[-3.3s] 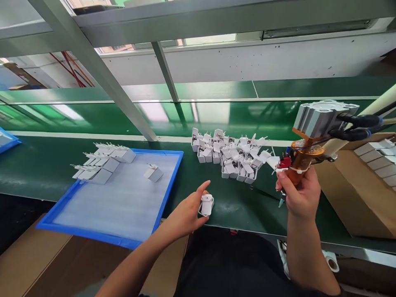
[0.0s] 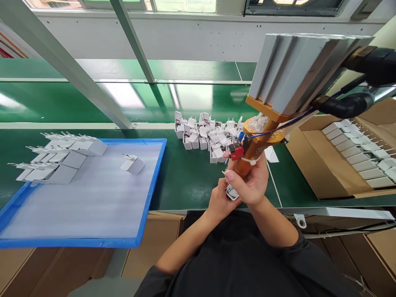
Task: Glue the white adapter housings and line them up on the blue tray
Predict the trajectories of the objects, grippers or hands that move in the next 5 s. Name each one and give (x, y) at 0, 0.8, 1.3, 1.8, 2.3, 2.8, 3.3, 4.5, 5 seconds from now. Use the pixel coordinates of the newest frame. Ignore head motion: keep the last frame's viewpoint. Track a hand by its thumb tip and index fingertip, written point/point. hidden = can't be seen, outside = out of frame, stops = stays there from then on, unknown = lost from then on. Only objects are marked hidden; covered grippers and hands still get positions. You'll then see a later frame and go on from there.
orange pneumatic glue dispenser: (261, 132) (313, 109) (313, 109) (313, 109) (313, 109) (313, 109) (313, 109) (296, 111) (293, 113)
black tweezers: (250, 174) (250, 174) (247, 186) (244, 189) (246, 183) (249, 178) stops
white adapter housing: (232, 192) (231, 182) (232, 177) (233, 180) (222, 180) (216, 176) (221, 176) (148, 174) (138, 168)
left hand: (241, 192)/(235, 184) (233, 189)/(226, 188) (231, 187)/(226, 180) (231, 190)/(227, 179) (221, 190)/(221, 182) (216, 180)/(216, 172) (214, 187)/(219, 170) (160, 172)/(148, 167) (173, 156)/(164, 139)
right hand: (225, 171)/(237, 163) (257, 173)/(261, 162) (251, 189)/(249, 187) (248, 191)/(244, 191) (253, 186)/(249, 184) (278, 166)/(287, 157) (286, 130)/(310, 115) (272, 134)/(276, 132) (271, 136)/(272, 135)

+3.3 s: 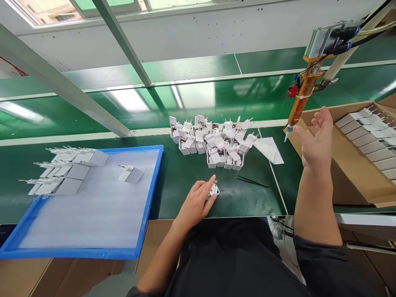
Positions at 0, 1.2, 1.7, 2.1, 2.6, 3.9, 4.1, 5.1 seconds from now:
orange pneumatic glue dispenser: (311, 78) (299, 109) (294, 112) (295, 116) (292, 127) (248, 143) (247, 142) (249, 150)
white adapter housing: (213, 191) (148, 184) (136, 178) stops
white adapter housing: (184, 148) (184, 148) (184, 148) (178, 149) (204, 195) (222, 195) (223, 196) (219, 195)
left hand: (212, 195)/(217, 177) (157, 182)/(146, 177) (170, 163)/(160, 147) (179, 157)/(172, 138) (204, 205)/(203, 189) (228, 202)/(225, 191) (229, 203)/(225, 192) unknown
right hand: (290, 128)/(319, 110) (273, 136)/(278, 132) (272, 138)/(274, 136) (274, 143)/(273, 141) (269, 154)/(272, 148) (216, 174)/(230, 170) (216, 174)/(229, 170) (209, 184)/(223, 173)

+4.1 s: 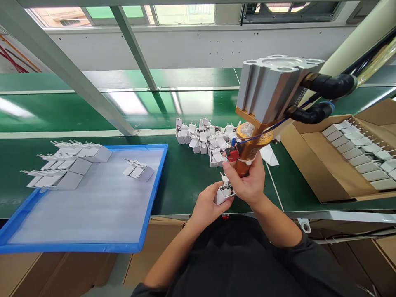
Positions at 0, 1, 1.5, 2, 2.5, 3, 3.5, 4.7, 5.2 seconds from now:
orange pneumatic glue dispenser: (253, 134) (257, 139) (268, 136) (276, 136) (276, 137) (280, 138) (279, 139) (279, 138) (262, 133)
white adapter housing: (225, 192) (220, 192) (218, 191) (210, 185) (213, 185) (212, 191) (183, 171) stops
white adapter housing: hidden (214, 161) (214, 161) (214, 161) (214, 161) (214, 161) (214, 161) (217, 184) (227, 185)
right hand: (224, 165)/(235, 161) (219, 172)/(230, 162) (234, 163)/(247, 156) (243, 159)/(258, 153) (248, 160)/(259, 152) (252, 160)/(263, 150) (255, 162)/(265, 156) (254, 163)/(263, 156) (233, 163)/(247, 155)

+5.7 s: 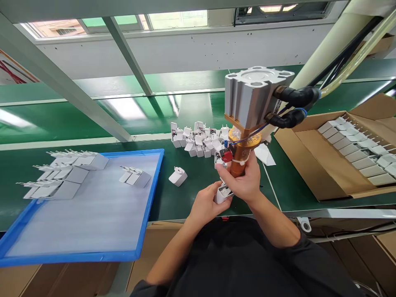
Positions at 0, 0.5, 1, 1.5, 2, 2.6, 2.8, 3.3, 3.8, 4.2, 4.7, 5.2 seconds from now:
orange pneumatic glue dispenser: (244, 139) (245, 138) (242, 140) (246, 139) (284, 135) (293, 124) (293, 123) (288, 125) (287, 126) (285, 126) (286, 129) (285, 132)
white adapter housing: (223, 193) (225, 193) (229, 199) (227, 196) (224, 194) (224, 196) (217, 186) (220, 183) (222, 187) (222, 186) (183, 180) (180, 180)
left hand: (228, 198)/(226, 188) (230, 199)/(228, 190) (236, 199)/(234, 187) unknown
right hand: (218, 166)/(232, 162) (217, 167)/(232, 161) (208, 173)/(223, 162) (218, 175)/(228, 167) (253, 158)/(269, 149) (268, 158)/(289, 138) (268, 157)/(289, 138) (266, 158)/(286, 138) (266, 159)/(285, 139) (265, 159)/(283, 140) (266, 161)/(284, 141) (271, 160)/(281, 146)

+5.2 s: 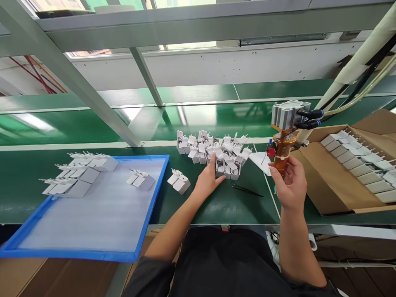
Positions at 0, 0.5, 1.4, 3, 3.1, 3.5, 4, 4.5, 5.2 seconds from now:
orange pneumatic glue dispenser: (284, 143) (281, 145) (234, 146) (236, 148) (236, 148) (251, 145) (265, 139) (277, 137) (287, 127)
black tweezers: (247, 191) (247, 191) (247, 191) (247, 191) (247, 191) (247, 191) (247, 191) (247, 191) (242, 196)
white adapter housing: (220, 166) (218, 191) (219, 201) hidden hidden (218, 201) (217, 200) (218, 200) (223, 201)
left hand: (223, 176)/(215, 153) (211, 198)/(217, 178) (223, 204)/(221, 192) unknown
right hand: (270, 169)/(280, 156) (266, 170)/(275, 156) (206, 173)/(225, 168) (210, 181)/(222, 172) (212, 182)/(223, 173) (226, 169)/(238, 160) (238, 165)/(252, 156) (255, 168)/(270, 153) (245, 199)/(243, 198)

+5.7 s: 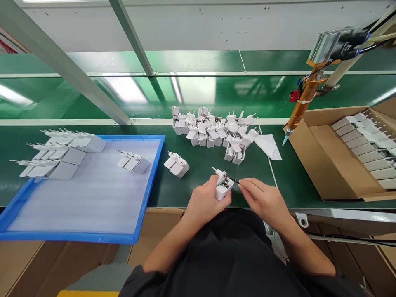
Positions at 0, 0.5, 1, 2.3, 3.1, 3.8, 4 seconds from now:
black tweezers: (235, 181) (234, 184) (254, 177) (243, 179) (231, 173) (203, 168) (220, 171)
white adapter housing: (223, 186) (221, 187) (223, 178) (223, 181) (219, 180) (186, 175) (186, 174)
left hand: (226, 192)/(222, 183) (224, 193)/(221, 183) (217, 180)/(230, 171) (221, 180)/(223, 167) (218, 182)/(218, 167) (186, 178)/(182, 174) (190, 174)/(175, 158)
right hand: (244, 186)/(239, 186) (240, 185)/(236, 186) (251, 179)/(249, 178) (228, 181)/(229, 174) (218, 178)/(221, 171) (197, 173)/(200, 170) (216, 172)/(215, 170)

